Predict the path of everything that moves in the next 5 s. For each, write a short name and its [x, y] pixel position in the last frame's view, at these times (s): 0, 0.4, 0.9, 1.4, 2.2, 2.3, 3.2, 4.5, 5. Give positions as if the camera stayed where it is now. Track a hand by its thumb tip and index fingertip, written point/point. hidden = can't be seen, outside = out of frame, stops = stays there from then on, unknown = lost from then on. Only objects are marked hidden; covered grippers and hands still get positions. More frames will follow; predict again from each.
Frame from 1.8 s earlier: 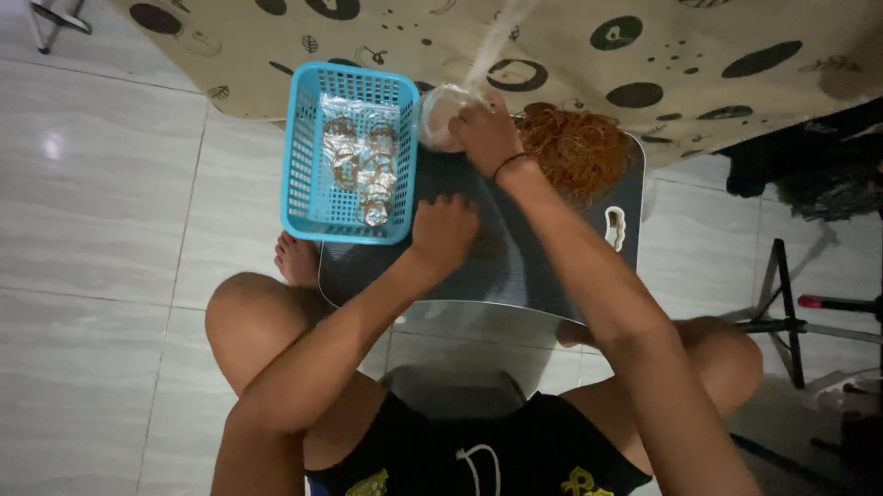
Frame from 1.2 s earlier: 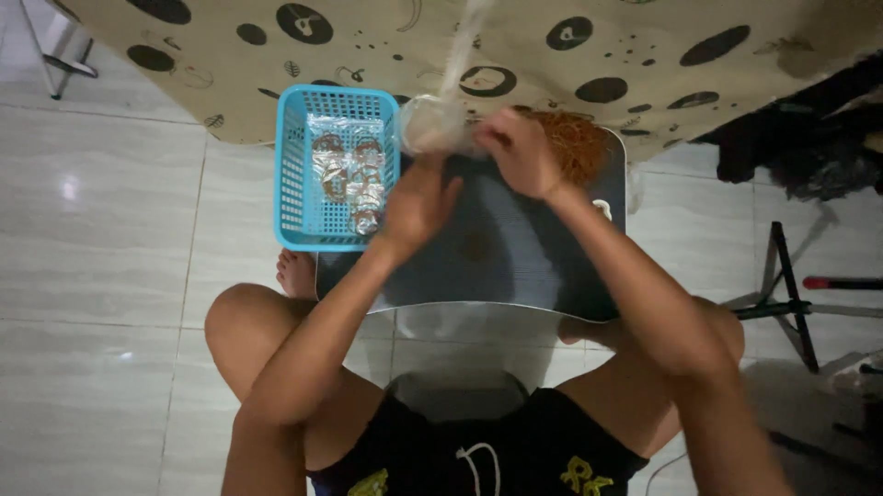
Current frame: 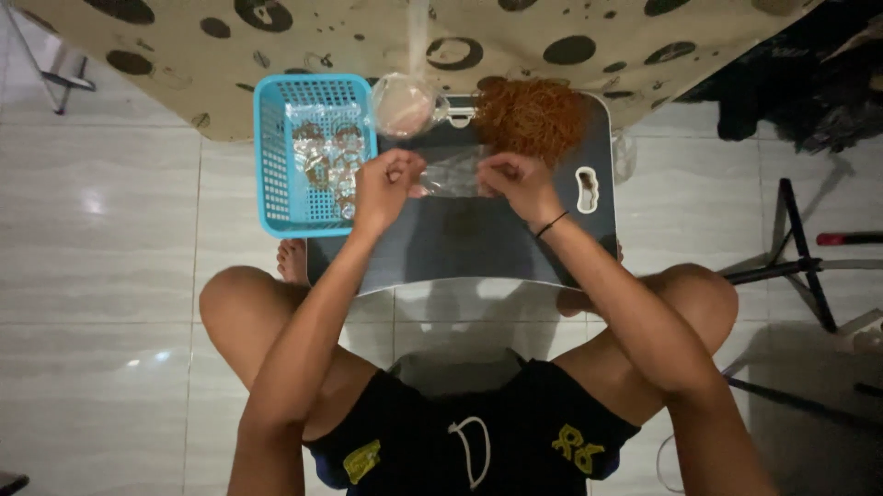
small clear plastic bag: [453, 175] [456, 165] [444, 170] [467, 181] [460, 190] stops
left hand: [419, 164]/[419, 160] [427, 165]/[429, 160] [417, 165]/[412, 149] [481, 193]/[479, 190] [464, 188]/[459, 190] [457, 188]/[458, 189] [456, 211]/[452, 201] [456, 206]/[448, 205] [460, 202]/[455, 202]
right hand: [481, 169]/[479, 166] [482, 164]/[482, 162] [471, 181]/[469, 174] [476, 192]/[470, 180] [462, 199]/[460, 193] [462, 197]/[461, 191] [464, 196]/[463, 203] [468, 200]/[473, 195] [467, 189]/[466, 185]

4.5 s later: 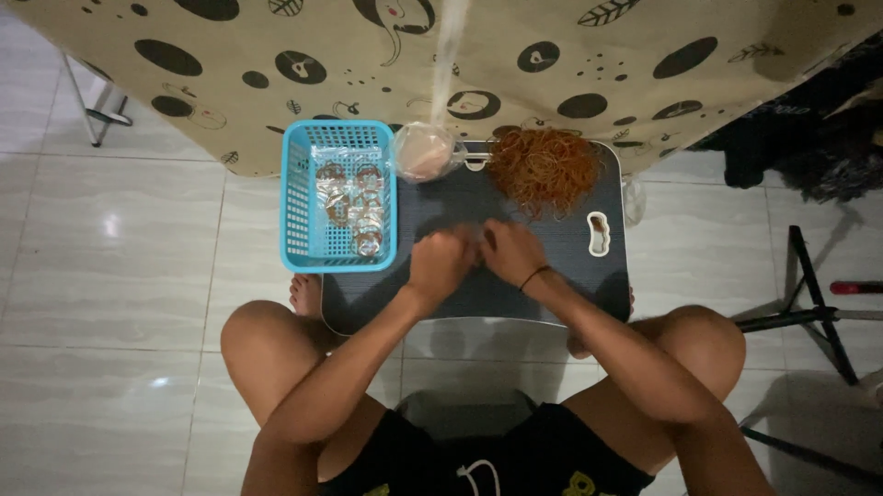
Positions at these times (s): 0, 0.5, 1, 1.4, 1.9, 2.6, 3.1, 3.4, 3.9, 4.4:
small clear plastic bag: [475, 236] [476, 233] [475, 230] [474, 223] [477, 240] [465, 234] [470, 216] [471, 216] [471, 208] [474, 201]
left hand: [471, 247]/[463, 246] [474, 243]/[470, 243] [476, 240]/[472, 240] [480, 244]/[476, 242] [479, 233]/[473, 227] [450, 212]/[450, 211] [446, 205]/[448, 203] [457, 212]/[455, 209] stops
right hand: [483, 242]/[487, 237] [482, 231]/[481, 227] [483, 236]/[482, 234] [487, 235]/[486, 227] [491, 235]/[486, 235] [483, 231]/[478, 219] [489, 214]/[488, 219] [486, 210]/[492, 220] [489, 208]/[497, 221] [497, 205]/[495, 213]

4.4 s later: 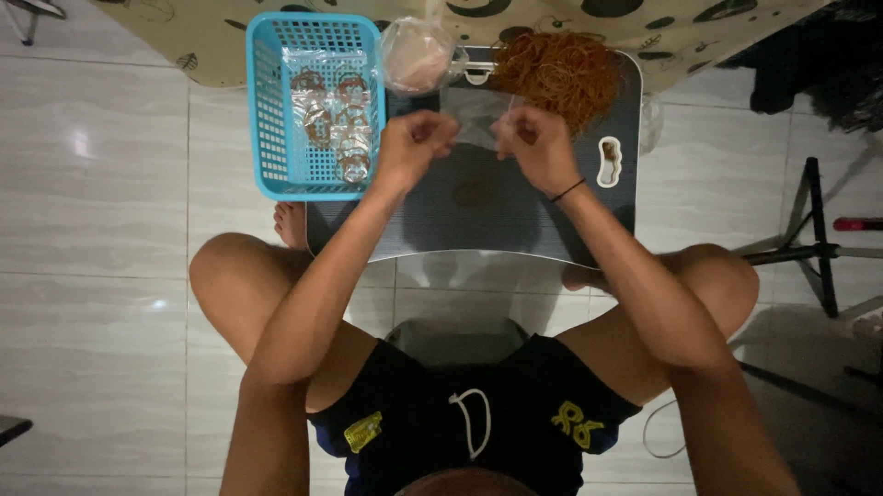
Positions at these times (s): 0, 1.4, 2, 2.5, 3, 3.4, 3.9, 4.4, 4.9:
small clear plastic bag: [476, 118] [468, 131] [470, 127] [464, 136] [468, 158] [464, 161] [449, 150] stops
left hand: [452, 128]/[454, 123] [438, 114]/[438, 111] [453, 127]/[448, 127] [472, 140]/[441, 80] [478, 182]/[478, 144] [476, 183]/[478, 145] [454, 166]/[457, 134] [448, 170]/[452, 138] [453, 176]/[456, 143]
right hand: [502, 123]/[500, 133] [496, 135]/[492, 136] [494, 133]/[491, 137] [489, 143]/[487, 151] [474, 162]/[478, 169] [469, 160]/[474, 157] [493, 141]/[491, 142] [480, 180]/[483, 174] [487, 172]/[485, 174]

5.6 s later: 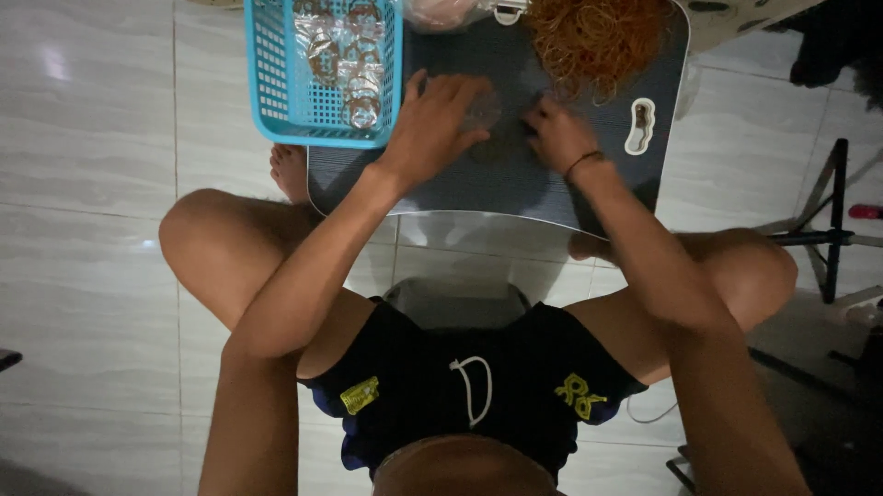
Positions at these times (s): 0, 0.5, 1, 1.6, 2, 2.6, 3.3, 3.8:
small clear plastic bag: [476, 107] [479, 110] [484, 107] [488, 109] [487, 97] [485, 93] [486, 100] [490, 71]
left hand: [483, 136]/[488, 89] [483, 136]/[489, 94] [485, 130]/[487, 86] [495, 130]/[498, 92] [490, 117]/[493, 81] [497, 113]/[496, 58] [502, 115]/[507, 73] [459, 47]/[459, 34]
right hand: [532, 142]/[524, 117] [534, 117]/[541, 121] [516, 108]/[521, 105] [499, 111]/[503, 110] [518, 98]/[500, 90] [512, 124]/[493, 92] [498, 130]/[486, 109] [512, 95]/[495, 83]

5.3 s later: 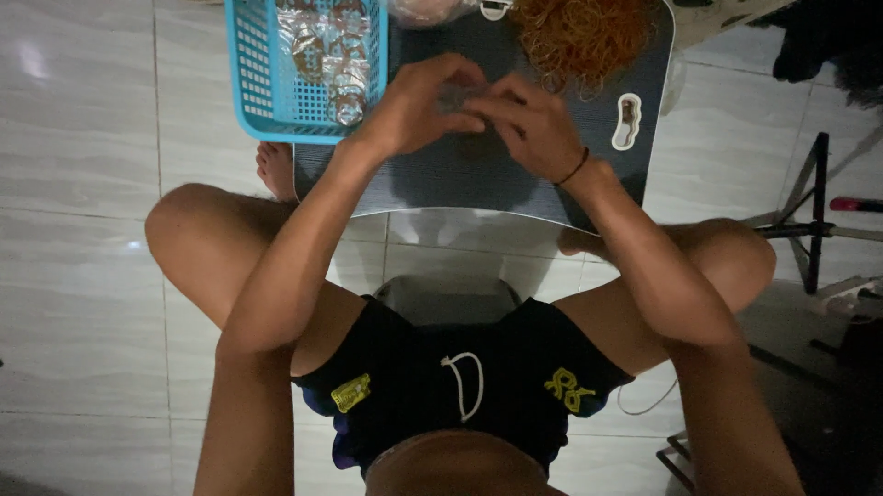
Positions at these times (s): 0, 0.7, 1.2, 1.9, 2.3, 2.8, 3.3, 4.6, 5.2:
small clear plastic bag: [462, 96] [467, 111] [472, 119] [469, 117] [466, 115] [472, 92] [482, 100] [466, 77] [468, 81]
left hand: [479, 126]/[481, 83] [479, 139]/[485, 103] [476, 146]/[486, 102] [478, 144]/[484, 100] [474, 140]/[480, 98] [476, 124]/[475, 76] [491, 122]/[494, 84] [483, 100]/[469, 52] [483, 106]/[473, 60]
right hand: [489, 113]/[469, 105] [499, 132]/[500, 134] [499, 130]/[501, 131] [507, 134]/[507, 111] [504, 124]/[502, 121] [512, 100]/[514, 93] [486, 102]/[487, 102] [509, 121]/[504, 114] [495, 142]/[495, 143]

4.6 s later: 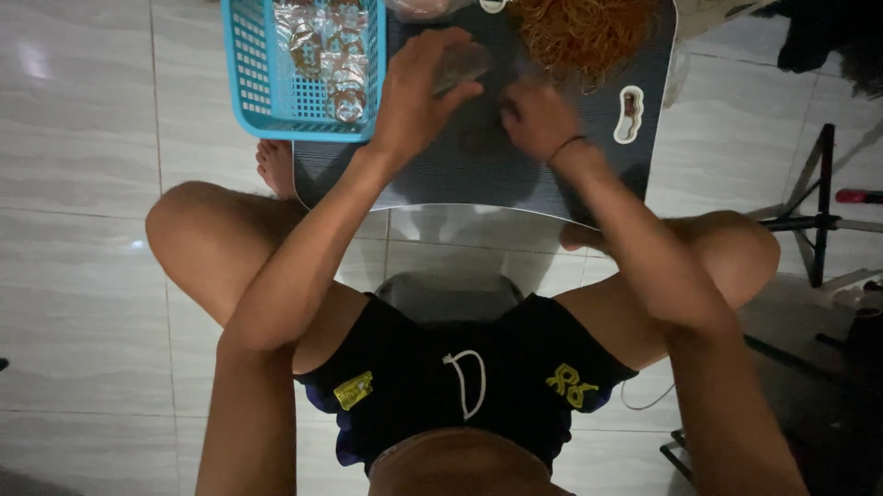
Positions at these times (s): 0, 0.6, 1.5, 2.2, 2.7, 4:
small clear plastic bag: [462, 65] [464, 70] [466, 72] [466, 74] [466, 77] [477, 85]
left hand: [480, 89]/[465, 39] [480, 95]/[469, 47] [482, 98]/[474, 51] [481, 98]/[476, 51] [481, 102]/[477, 56] [479, 109]/[482, 64]
right hand: [507, 111]/[502, 104] [494, 133]/[493, 134] [510, 111]/[504, 112] [519, 107]/[513, 107] [522, 126]/[523, 93] [508, 90]/[509, 93]

